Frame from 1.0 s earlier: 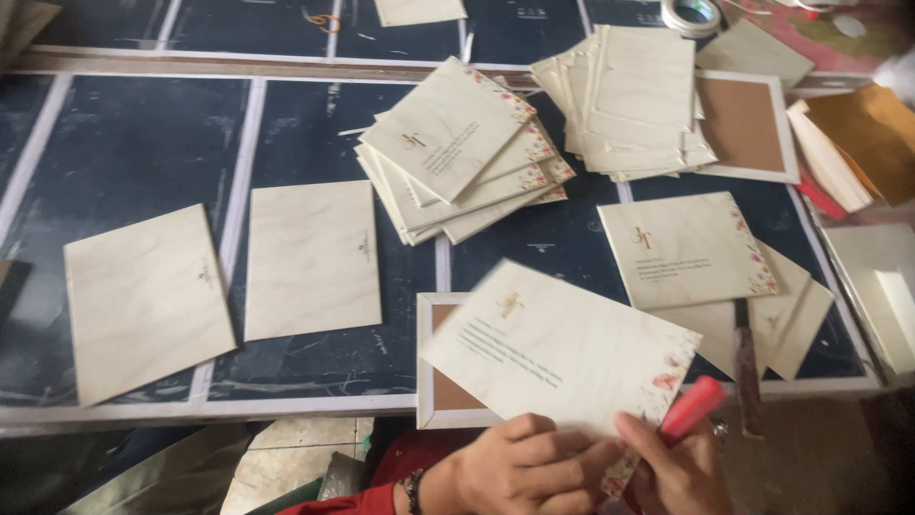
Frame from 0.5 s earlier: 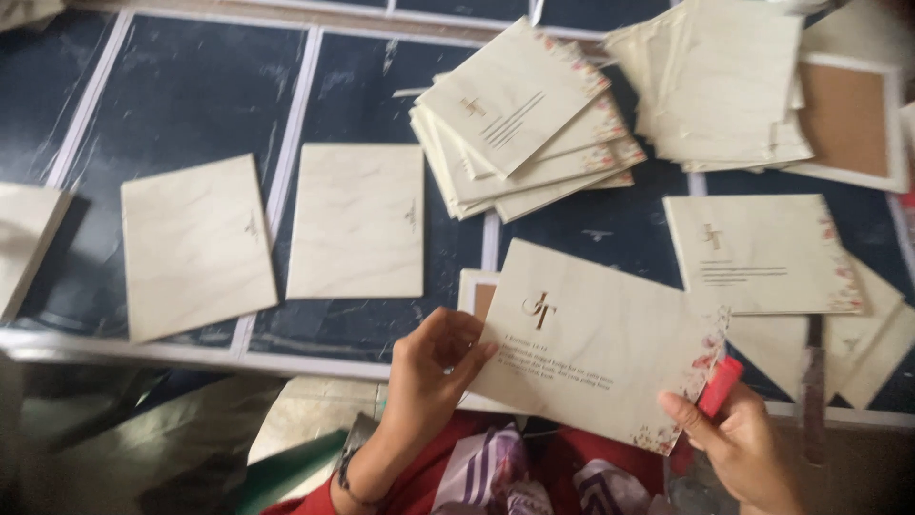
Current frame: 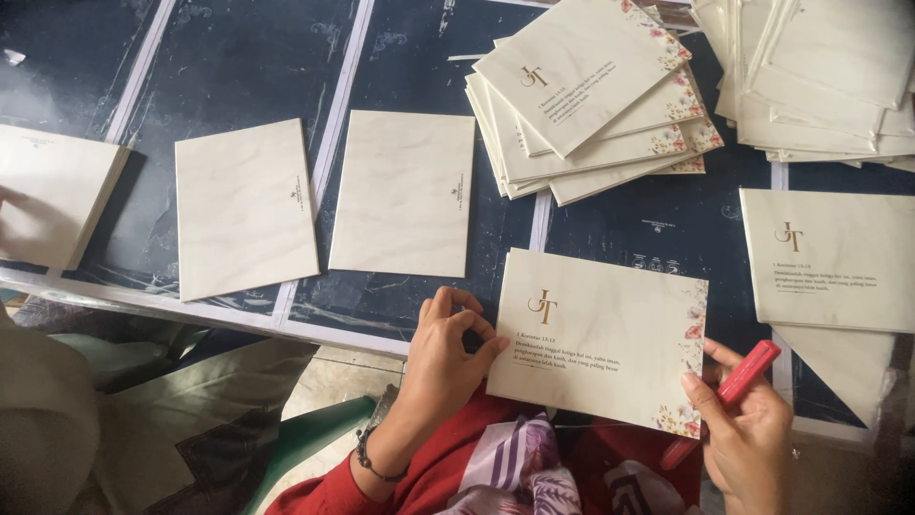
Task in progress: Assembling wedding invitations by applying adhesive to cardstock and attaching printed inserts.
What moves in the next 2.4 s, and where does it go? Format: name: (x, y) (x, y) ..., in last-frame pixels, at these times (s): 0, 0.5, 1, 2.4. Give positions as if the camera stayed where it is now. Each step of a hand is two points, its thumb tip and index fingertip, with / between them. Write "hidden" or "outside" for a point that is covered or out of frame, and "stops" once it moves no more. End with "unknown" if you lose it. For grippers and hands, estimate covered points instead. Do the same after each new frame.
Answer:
red utility cutter: (725, 396) (726, 397) (722, 394) (712, 376)
left hand: (504, 342)/(491, 341) (507, 344)/(491, 341) (497, 345)/(481, 342) (495, 345)/(503, 316)
right hand: (688, 379)/(706, 342) (686, 376)/(706, 339) (675, 378)/(689, 357) (693, 388)/(719, 351)

